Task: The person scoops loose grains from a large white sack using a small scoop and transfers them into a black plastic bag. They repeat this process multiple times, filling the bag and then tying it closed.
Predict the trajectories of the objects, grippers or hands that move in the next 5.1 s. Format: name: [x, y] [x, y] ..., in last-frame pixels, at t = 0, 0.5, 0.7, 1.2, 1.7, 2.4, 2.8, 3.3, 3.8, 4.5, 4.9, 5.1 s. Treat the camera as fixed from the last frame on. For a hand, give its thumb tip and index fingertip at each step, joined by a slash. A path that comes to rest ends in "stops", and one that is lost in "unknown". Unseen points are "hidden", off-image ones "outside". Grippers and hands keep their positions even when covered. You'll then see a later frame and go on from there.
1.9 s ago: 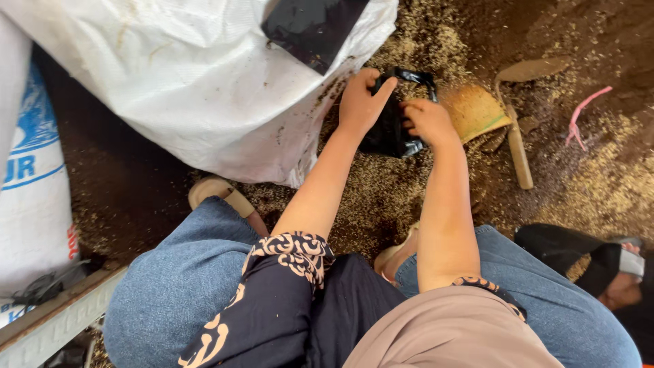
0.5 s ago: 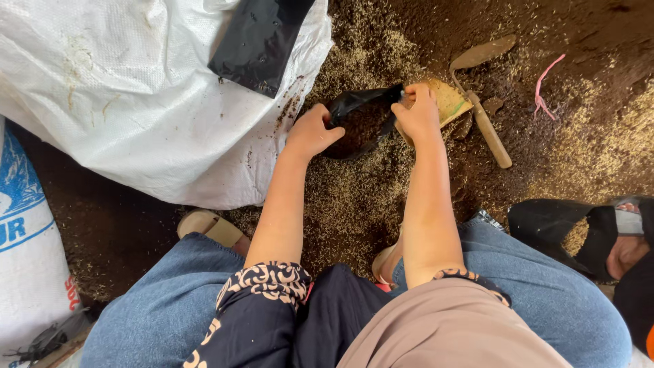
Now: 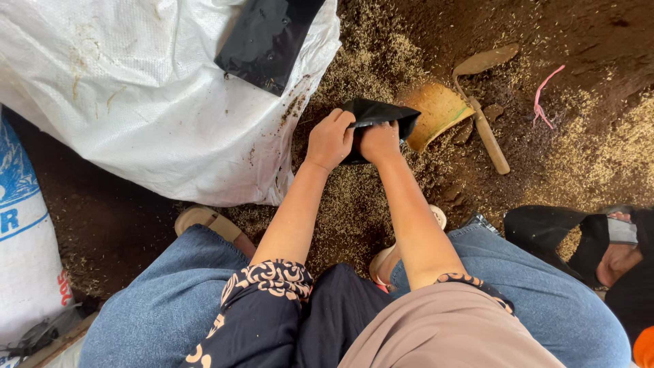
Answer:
black plastic planting bag: [374, 125] [380, 144] [384, 147] [384, 139] [388, 133] [374, 131] [368, 136] [354, 138] [350, 123] [351, 134] [356, 120] [354, 124]
left hand: [351, 127]/[351, 123] [387, 172]/[385, 167] [364, 112]/[361, 111] [354, 112]/[347, 115] [372, 133]/[369, 114] [338, 105]/[335, 105] [347, 153]/[331, 163] [327, 128]/[313, 136] [319, 117]/[312, 121] [318, 137]/[306, 134] [354, 142]/[352, 148] [345, 152]/[341, 152]
right hand: [363, 134]/[363, 128] [385, 143]/[385, 128] [365, 154]/[368, 140] [369, 138]/[374, 125] [369, 135]/[374, 122] [342, 121]/[337, 119] [397, 130]/[419, 115] [385, 134]/[395, 136] [386, 133]/[388, 129] [386, 121]/[398, 113] [360, 126]/[349, 135] [369, 129]/[356, 131]

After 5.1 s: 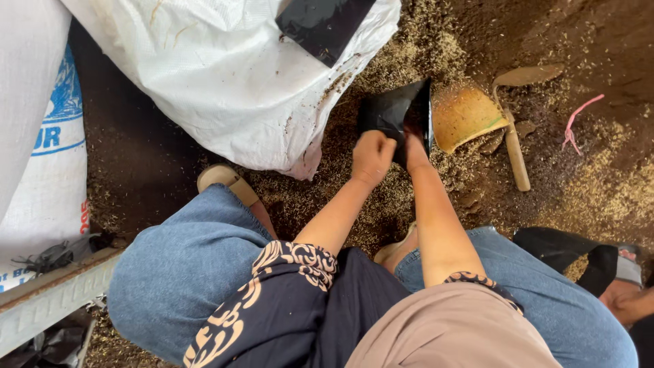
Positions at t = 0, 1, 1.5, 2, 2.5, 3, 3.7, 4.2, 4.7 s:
black plastic planting bag: [395, 117] [411, 111] [407, 118] [408, 117] [412, 117] [414, 124] [399, 116] [408, 138] [401, 139]
left hand: [385, 140]/[380, 140] [370, 132]/[367, 113] [376, 122]/[372, 122] [385, 126]/[381, 130] [393, 120]/[378, 105] [397, 110]/[387, 109] [377, 103]/[379, 67] [407, 145]/[409, 145] [406, 163]/[407, 163]
right hand: [406, 125]/[392, 125] [416, 121]/[413, 119] [391, 120]/[387, 118] [382, 114]/[382, 123] [411, 110]/[405, 110] [434, 124]/[438, 120] [430, 109]/[426, 98] [387, 147]/[389, 132] [386, 157]/[386, 147]

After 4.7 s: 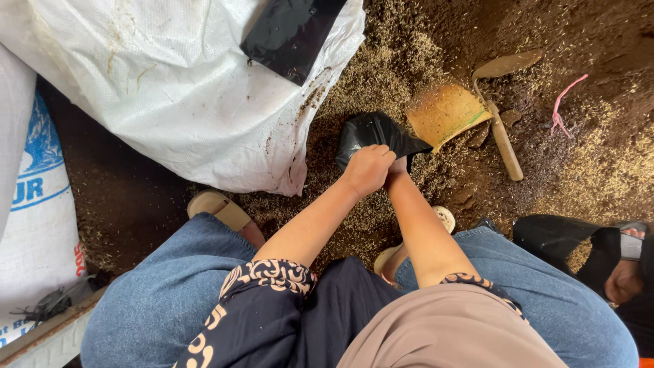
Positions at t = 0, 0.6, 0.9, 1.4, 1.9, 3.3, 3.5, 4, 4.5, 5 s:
black plastic planting bag: [380, 141] [386, 149] [380, 147] [376, 124] [369, 124] [368, 130] stops
left hand: [387, 165]/[388, 165] [386, 108]/[371, 118] [382, 113]/[359, 105] [339, 113]/[339, 111] [353, 151]/[340, 165] [333, 165]/[323, 159] [317, 146]/[303, 136] [351, 101]/[342, 80] [317, 130]/[311, 127] [332, 159]/[314, 146]
right hand: [374, 159]/[373, 148] [361, 156]/[370, 136] [364, 150]/[373, 131] [348, 128]/[349, 118] [408, 103]/[411, 93] [340, 162]/[335, 159] [325, 139]/[316, 134] [388, 85]/[376, 75] [363, 117]/[352, 101] [377, 167]/[388, 145]

